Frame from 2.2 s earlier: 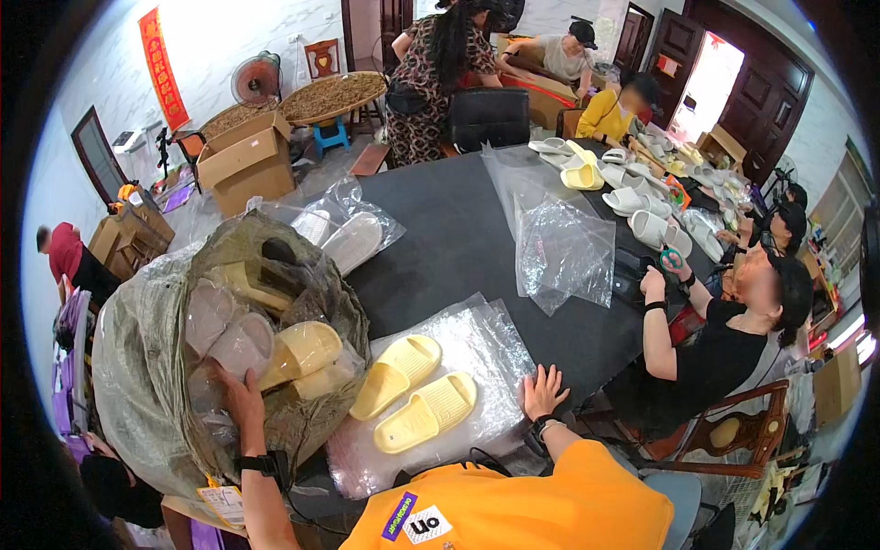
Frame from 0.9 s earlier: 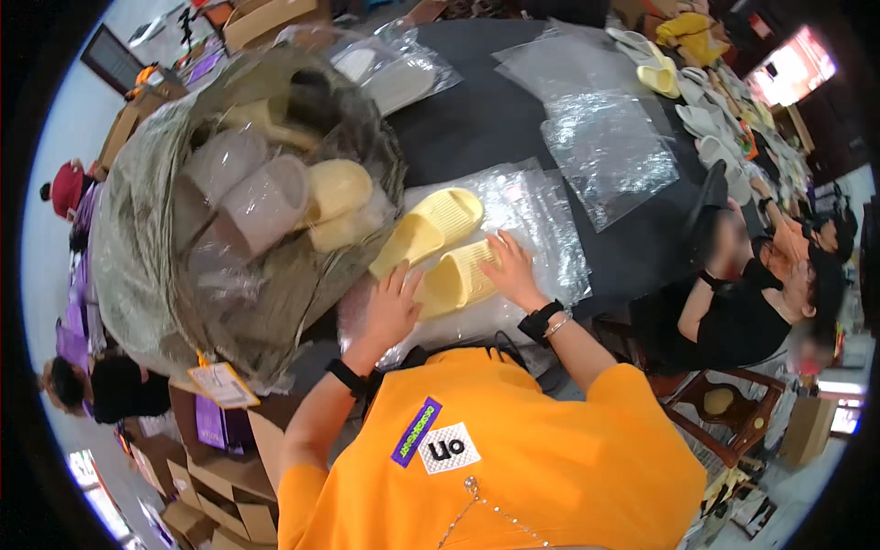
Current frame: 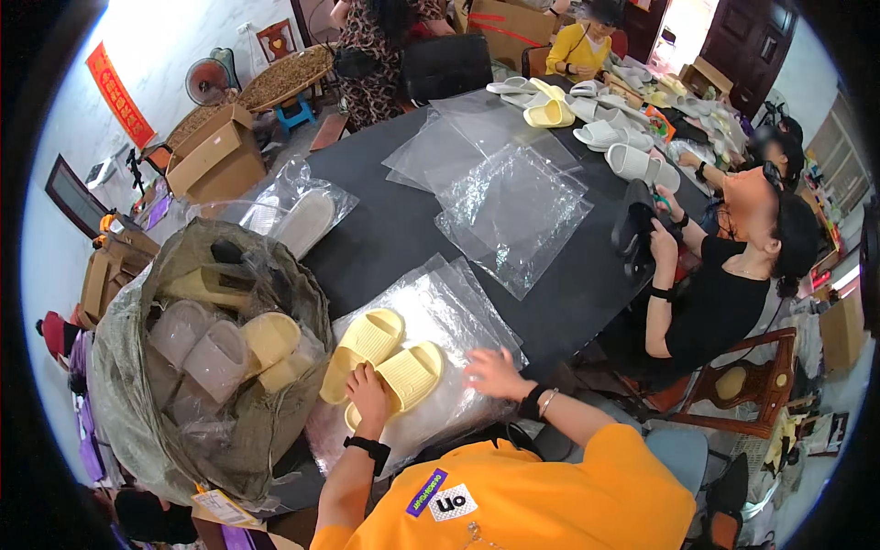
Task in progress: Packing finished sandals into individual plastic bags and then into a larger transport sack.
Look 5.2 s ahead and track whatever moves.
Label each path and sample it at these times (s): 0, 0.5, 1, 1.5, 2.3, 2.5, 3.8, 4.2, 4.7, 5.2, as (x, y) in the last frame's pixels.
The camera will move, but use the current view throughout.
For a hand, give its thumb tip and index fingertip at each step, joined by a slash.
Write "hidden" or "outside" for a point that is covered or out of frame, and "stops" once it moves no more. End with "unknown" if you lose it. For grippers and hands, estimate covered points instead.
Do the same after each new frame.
pair of yellow sandals: (381, 370) (385, 370) (372, 382) (367, 389) (373, 385) (376, 381) (382, 369) stops
clear plastic bag: (513, 217) (514, 214) (506, 192) (503, 179) (462, 164) stops
left hand: (382, 381)/(369, 364) (384, 383)/(371, 366) (382, 392)/(362, 374) (376, 393)/(357, 379) (379, 398)/(359, 377) (386, 389)/(361, 373) (390, 378)/(369, 365) stops
right hand: (468, 385)/(468, 365) (524, 273)/(548, 271) (514, 237)/(537, 232) (499, 218)/(504, 218) (477, 202)/(481, 208) (490, 211)/(490, 213) (559, 326)/(558, 325) stops

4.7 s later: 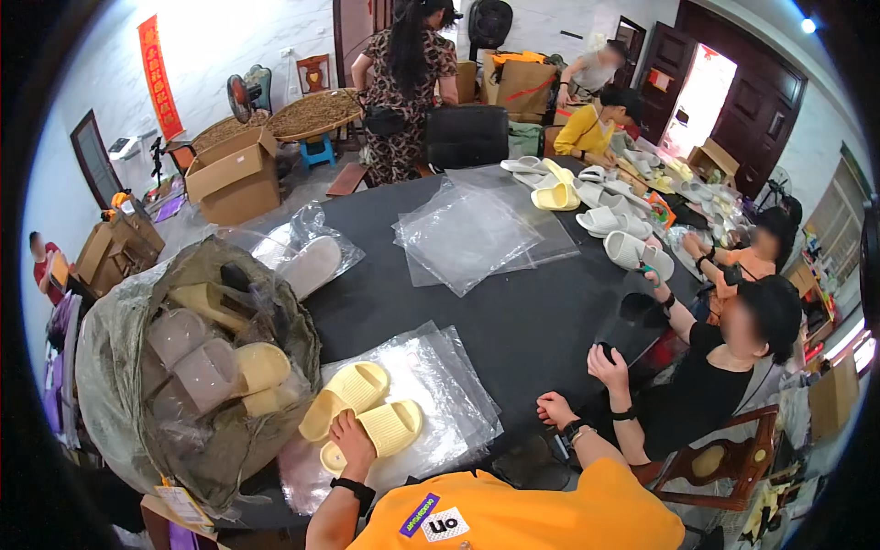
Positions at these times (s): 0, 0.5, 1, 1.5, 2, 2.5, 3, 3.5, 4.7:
right hand: (537, 400)/(538, 400) (539, 399)/(540, 400) (541, 399)/(542, 398) (542, 398)/(543, 399) (542, 398)/(543, 399) (538, 398)/(540, 397) (505, 396)/(513, 382) (500, 400)/(504, 389) (496, 403)/(499, 393)

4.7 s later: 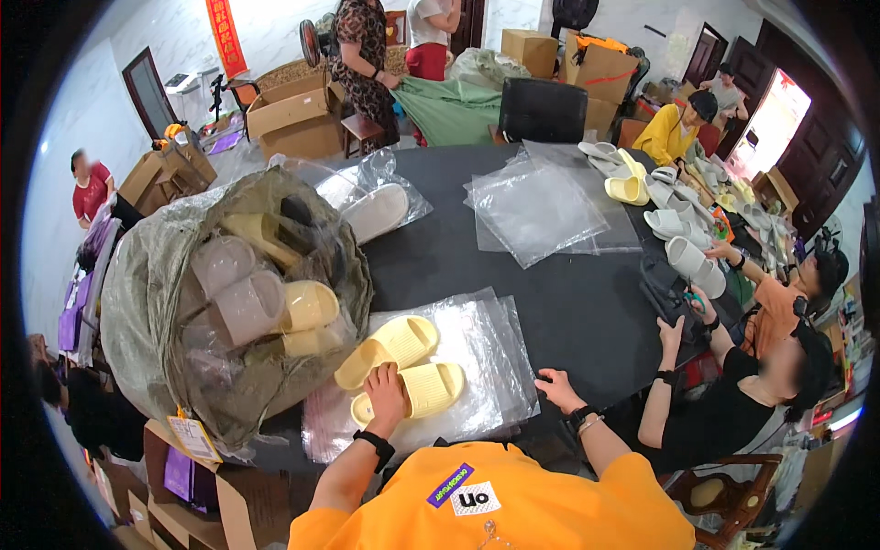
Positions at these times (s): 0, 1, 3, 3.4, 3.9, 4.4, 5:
pair of yellow sandals: (399, 373) (403, 370) (415, 388) (402, 393) (412, 399) (412, 398) (406, 378)
left hand: (404, 384)/(395, 364) (402, 375)/(401, 366) (411, 392)/(411, 382) (401, 399)/(401, 388) (408, 405)/(410, 396) (413, 406)/(412, 399) (397, 388)/(399, 380)
right hand: (537, 383)/(540, 374) (491, 391)/(490, 362) (467, 422)/(470, 387) (469, 425)/(470, 391) (473, 426)/(470, 391) (474, 422)/(474, 390) (467, 404)/(461, 370)

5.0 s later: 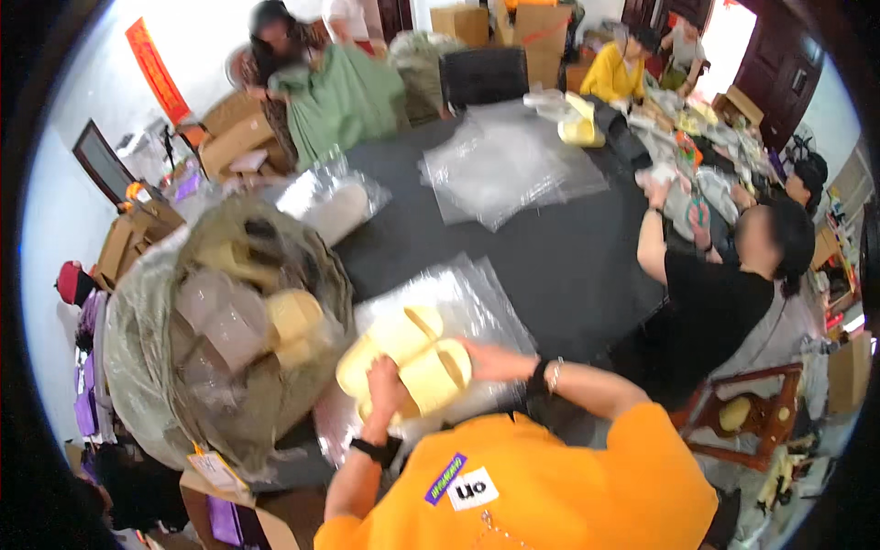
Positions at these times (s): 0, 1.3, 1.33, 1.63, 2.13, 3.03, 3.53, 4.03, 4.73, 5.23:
pair of yellow sandals: (404, 364) (477, 355) (476, 352) (498, 323) (631, 237) stops
pair of light grey sandals: (223, 316) (223, 316) (223, 316) (223, 316) (223, 316) (446, 336) (460, 335) (469, 335) (420, 358) (400, 358)
clear plastic bag: (219, 329) (219, 329) (219, 329) (219, 329) (219, 329) (442, 338) (453, 336) (464, 336) (499, 332) (541, 310)
left hand: (398, 376)/(398, 368) (476, 355)/(477, 350) (476, 354)/(477, 349) (493, 328)/(498, 321) (367, 293)/(364, 278) (416, 349)/(414, 341) (431, 401)/(440, 387) (457, 365)/(453, 333) (412, 365)/(419, 354) (383, 366)/(383, 357)
right hand: (468, 376)/(454, 344) (524, 366)/(498, 330) (522, 368)/(495, 333) (525, 344)/(512, 308) (616, 251)/(616, 228) (511, 315)/(510, 302) (522, 321)/(518, 314) (535, 340)/(532, 338) (568, 312)/(565, 319) (599, 298)/(597, 302)

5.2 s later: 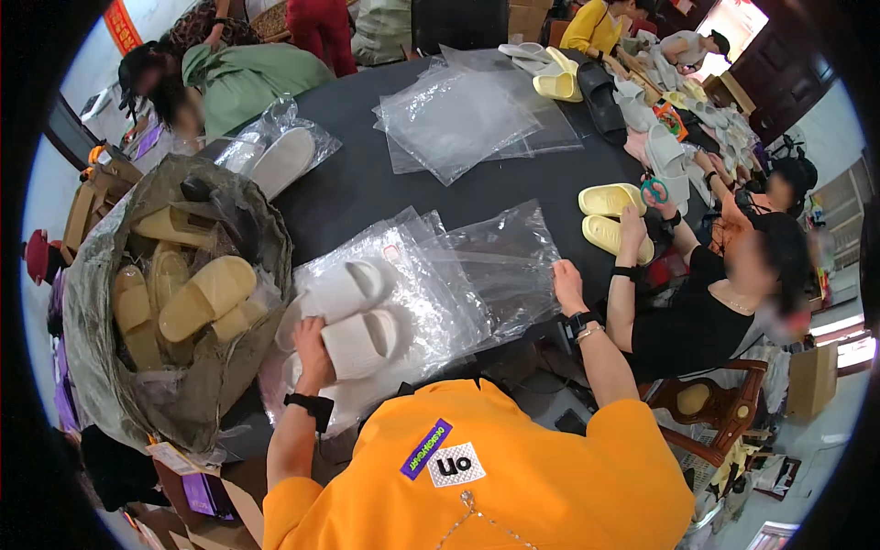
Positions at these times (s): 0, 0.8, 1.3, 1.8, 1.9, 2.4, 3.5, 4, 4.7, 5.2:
pair of light grey sandals: (341, 323) (385, 268) (333, 304) (387, 312) (393, 311) (437, 257) (618, 135) stops
clear plastic bag: (492, 272) (535, 180) stops
pair of yellow sandals: (216, 304) (216, 304) (216, 304) (216, 304) (216, 304) (216, 304) (206, 303) (243, 288) (369, 290) (375, 323)
clear plastic bag: (223, 308) (223, 308) (223, 308) (223, 308) (223, 308) (223, 308) (212, 306) (236, 287) (346, 282) (355, 329)
left hand: (323, 332)/(323, 323) (361, 296)/(351, 283) (328, 317)/(328, 299) (371, 322)/(378, 306) (377, 321)/(384, 306) (372, 323)/(358, 297) (223, 298)/(213, 305) (258, 279)/(251, 296) (296, 287)/(281, 277) (317, 347)/(327, 333)
right hand: (557, 264)/(555, 267) (429, 300)/(433, 284) (456, 332)/(453, 321) (437, 318)/(433, 284) (441, 316)/(440, 277) (490, 259)/(484, 240) (434, 335)/(427, 324) (422, 308)/(407, 293) (434, 306)/(443, 267) (450, 294)/(450, 272)

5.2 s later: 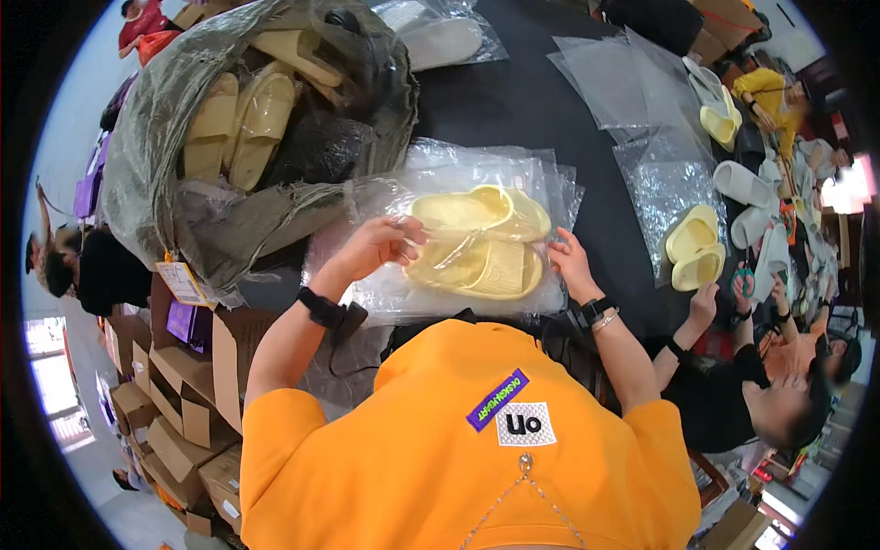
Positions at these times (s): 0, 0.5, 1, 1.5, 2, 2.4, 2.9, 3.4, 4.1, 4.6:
pair of yellow sandals: (477, 242) (482, 233) (396, 235) (311, 218) (489, 228) (460, 201) (500, 236) (476, 259) (486, 239) (506, 256)
clear plastic bag: (454, 236) (465, 231) (485, 250) (463, 240) (476, 210) (492, 220) (493, 210) (489, 222) (701, 89) (701, 89)
left hand: (403, 235)/(419, 226) (474, 238)/(485, 215) (389, 243)/(397, 229) (311, 225)/(315, 207) (490, 231)/(493, 218) (467, 199)/(469, 189) (504, 236)/(508, 226) (478, 262)/(482, 249) (485, 248)/(488, 232) (490, 263)/(502, 225)
right hand: (548, 251)/(556, 231) (544, 250)/(542, 241) (573, 252)/(567, 255) (568, 244)/(564, 248) (531, 259)/(543, 234) (538, 278)/(539, 265) (539, 286)/(539, 286) (536, 292)/(535, 284) (533, 275)/(543, 234) (543, 272)/(536, 249)

